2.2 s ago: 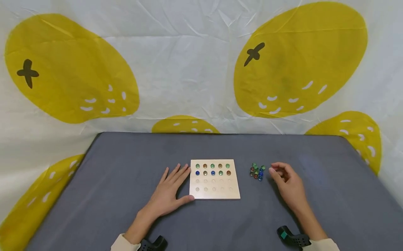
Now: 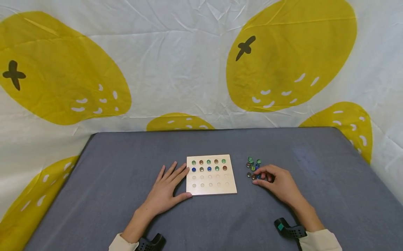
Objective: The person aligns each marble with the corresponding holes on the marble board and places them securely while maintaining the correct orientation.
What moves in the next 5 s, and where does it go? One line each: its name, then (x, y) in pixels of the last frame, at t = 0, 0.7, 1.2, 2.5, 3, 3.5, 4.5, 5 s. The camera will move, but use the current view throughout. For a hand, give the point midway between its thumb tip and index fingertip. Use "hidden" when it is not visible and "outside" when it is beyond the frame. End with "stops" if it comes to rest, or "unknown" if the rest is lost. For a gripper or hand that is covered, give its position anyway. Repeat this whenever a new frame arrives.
light blue glass marble: (258, 176) (260, 175) (256, 170) (205, 173) (197, 175) (195, 177) stops
right hand: (259, 180) (263, 178) (259, 172) (206, 175) (198, 177) stops

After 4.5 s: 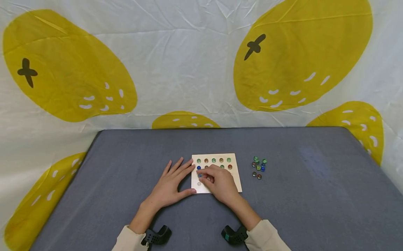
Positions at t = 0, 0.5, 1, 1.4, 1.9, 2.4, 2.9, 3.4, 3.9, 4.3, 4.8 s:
right hand: (202, 176) (202, 176) (203, 175) (219, 168) (248, 168) (264, 171) (264, 177) stops

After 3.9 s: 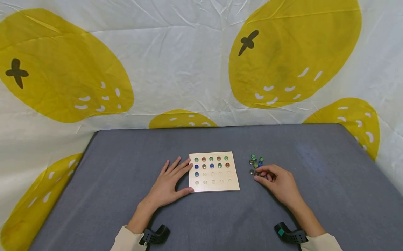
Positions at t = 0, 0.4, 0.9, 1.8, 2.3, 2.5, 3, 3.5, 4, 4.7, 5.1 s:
red glass marble: (257, 174) (257, 174) (257, 173) (255, 168) (245, 164) (241, 164) (228, 165) (215, 168) (207, 172) stops
right hand: (260, 176) (261, 176) (261, 175) (259, 170) (248, 167) (244, 167) (231, 168) (217, 171) (209, 175) stops

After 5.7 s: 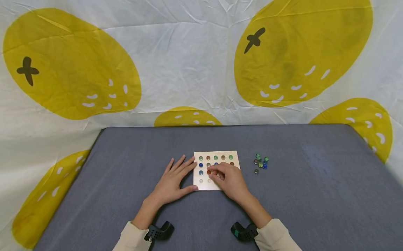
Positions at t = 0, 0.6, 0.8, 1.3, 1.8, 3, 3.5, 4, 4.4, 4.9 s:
right hand: (212, 173) (214, 171) (219, 169) (230, 169) (242, 170) (261, 172) stops

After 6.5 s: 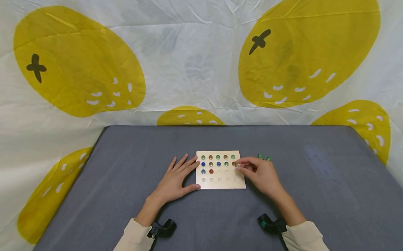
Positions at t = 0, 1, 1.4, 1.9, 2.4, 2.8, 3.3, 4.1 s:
clear amber glass marble: (238, 165) (222, 170) stops
right hand: (241, 167) (225, 172) (224, 172) (223, 173) (223, 173) (223, 173) (236, 165) (279, 167)

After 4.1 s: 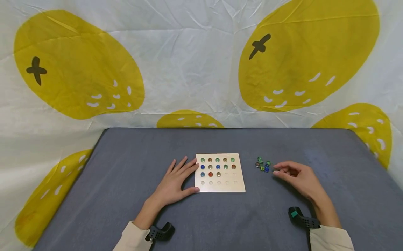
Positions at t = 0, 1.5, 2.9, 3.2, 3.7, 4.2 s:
yellow-green glass marble: (262, 169) (262, 169) (262, 169) (263, 172) (264, 177) (264, 180)
right hand: (278, 171) (274, 172) (272, 175) (272, 174) (270, 172) (266, 176)

